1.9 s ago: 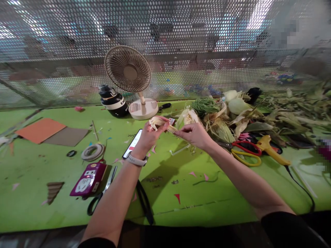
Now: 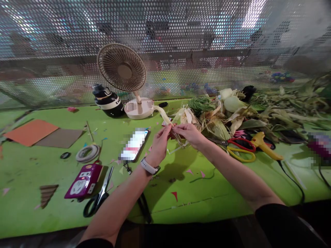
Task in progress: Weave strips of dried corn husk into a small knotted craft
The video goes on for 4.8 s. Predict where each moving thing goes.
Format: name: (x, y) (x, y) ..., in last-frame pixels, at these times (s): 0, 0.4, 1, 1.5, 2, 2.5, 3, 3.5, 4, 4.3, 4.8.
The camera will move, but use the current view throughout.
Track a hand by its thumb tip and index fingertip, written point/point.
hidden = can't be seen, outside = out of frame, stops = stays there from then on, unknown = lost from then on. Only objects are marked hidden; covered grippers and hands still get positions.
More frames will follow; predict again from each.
bundle of pale corn husk strips: (170, 125) (170, 124) (169, 126) (174, 132) (181, 137) (180, 141) (173, 139) (175, 139) (178, 140) (179, 141) (178, 148)
short piece of green twine: (203, 178) (203, 178) (203, 178) (203, 178) (203, 178) (203, 178) (204, 178) (180, 155) (178, 153) (180, 154) (177, 151)
left hand: (172, 126)/(176, 125) (172, 125)/(176, 125) (173, 128)/(176, 127) (178, 139)/(179, 144) (183, 147)/(180, 153) (181, 149)/(180, 153) (176, 146)/(175, 149) (178, 145)/(177, 149) (180, 148)/(177, 153) (180, 149)/(180, 156) (179, 155)/(182, 161)
right hand: (170, 129)/(170, 133) (171, 129)/(170, 133) (169, 133)/(173, 139) (177, 132)/(175, 138) (181, 140)/(179, 153) (183, 151)/(183, 149) (208, 175)/(209, 176) (182, 153)/(182, 153) (184, 155)/(179, 155) (188, 157)/(185, 161) (179, 147)/(177, 145)

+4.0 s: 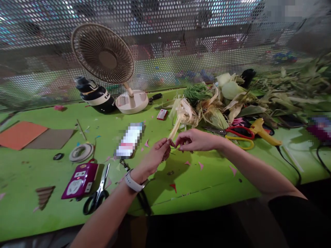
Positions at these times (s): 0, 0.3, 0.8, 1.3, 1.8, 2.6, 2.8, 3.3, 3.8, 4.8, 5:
bundle of pale corn husk strips: (173, 133) (174, 134) (173, 142) (175, 139) (166, 130) (171, 132) (172, 132) (171, 132) (176, 128) (170, 134) (170, 135)
short piece of green twine: (174, 147) (177, 147) (173, 144) (175, 144) (168, 141) (169, 141) (169, 140) (169, 143) (173, 141) (169, 142) (169, 142)
left hand: (175, 141)/(172, 147) (175, 143)/(176, 149) (175, 149)/(179, 154) (176, 148)/(178, 154) (163, 140)/(163, 142) (168, 143)/(167, 145) (168, 142)/(168, 144) (168, 139)/(168, 148) (171, 152)/(173, 149) (167, 140)/(168, 146) (167, 141)/(168, 146)
right hand: (181, 148)/(175, 148) (184, 150)/(182, 154) (175, 140)/(173, 139) (173, 136)/(173, 136) (174, 137)/(170, 133) (171, 144)/(164, 144) (171, 141)/(168, 144) (173, 146)/(173, 149) (176, 140)/(176, 144) (172, 142)/(164, 139) (171, 143)/(166, 146)

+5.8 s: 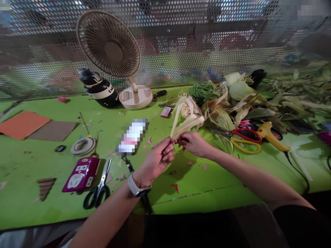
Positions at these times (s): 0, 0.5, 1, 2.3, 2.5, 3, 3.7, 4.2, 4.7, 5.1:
bundle of pale corn husk strips: (175, 133) (173, 132) (180, 141) (174, 133) (176, 136) (174, 145) (173, 147) (175, 146) (178, 147) (180, 148)
short piece of green twine: (173, 141) (173, 143) (176, 141) (172, 141) (173, 140) (175, 140) (175, 143) (176, 142) (180, 147) (181, 149)
left hand: (171, 139)/(173, 143) (172, 138)/(172, 144) (182, 148)/(179, 154) (172, 139)/(171, 145) (175, 140)/(174, 144) (174, 145)/(174, 139) (174, 144)/(173, 144) (175, 143)/(173, 143) (181, 147)/(179, 148) (183, 153)/(184, 154)
right hand: (177, 141)/(176, 145) (179, 144)/(177, 147) (178, 140)/(176, 141) (181, 142)/(175, 143) (180, 143)/(175, 143) (179, 139)/(178, 141) (179, 144)/(177, 146) (182, 147)/(180, 149) (184, 149)/(184, 149) (183, 148)/(184, 149)

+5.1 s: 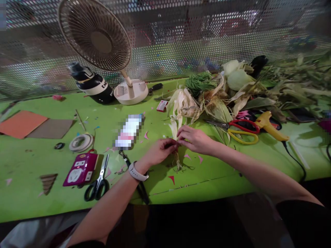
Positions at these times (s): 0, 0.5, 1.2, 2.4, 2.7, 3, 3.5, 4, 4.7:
left hand: (179, 147)/(180, 147) (179, 145)/(177, 147) (177, 148)/(176, 142) (179, 147)/(177, 144) (178, 144)/(176, 142) (175, 142)/(174, 139) (176, 142)/(175, 138) (175, 141)/(176, 136) (174, 138)/(173, 138)
right hand: (179, 142)/(180, 142) (180, 147)/(182, 144) (182, 156)/(182, 157) (183, 150)/(184, 146) (181, 147)/(176, 142) (178, 147)/(177, 148) (179, 142)/(179, 143) stops

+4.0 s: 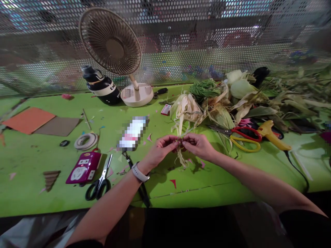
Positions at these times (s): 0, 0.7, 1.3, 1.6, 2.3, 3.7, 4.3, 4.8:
left hand: (179, 144)/(180, 140) (177, 141)/(176, 141) (181, 146)/(181, 146) (180, 146)/(180, 146) (181, 146)/(180, 148) (182, 145)/(181, 148) (184, 149)/(184, 150) (183, 148)/(184, 152)
right hand: (182, 144)/(180, 145) (182, 143)/(182, 144) (184, 143)/(186, 146) (184, 144)/(186, 147) (187, 142)/(187, 142) (197, 146)/(192, 151) (187, 142)/(184, 145) (187, 146)/(183, 146)

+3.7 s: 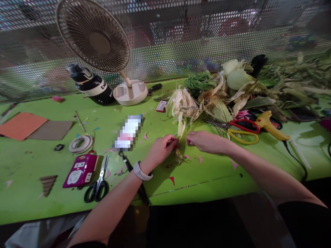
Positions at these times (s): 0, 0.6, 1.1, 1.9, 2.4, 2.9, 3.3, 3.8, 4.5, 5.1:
short piece of green twine: (182, 141) (181, 142) (180, 142) (179, 141) (180, 143) (180, 141) (179, 139) (176, 137) stops
right hand: (194, 142)/(190, 148) (183, 139)/(181, 142) (184, 143)/(180, 143) (184, 141)/(184, 143) (184, 150)/(186, 153) (183, 143)/(175, 140) (182, 141)/(176, 138) (180, 142)/(174, 142) (181, 141)/(178, 142) (181, 142)/(178, 143)

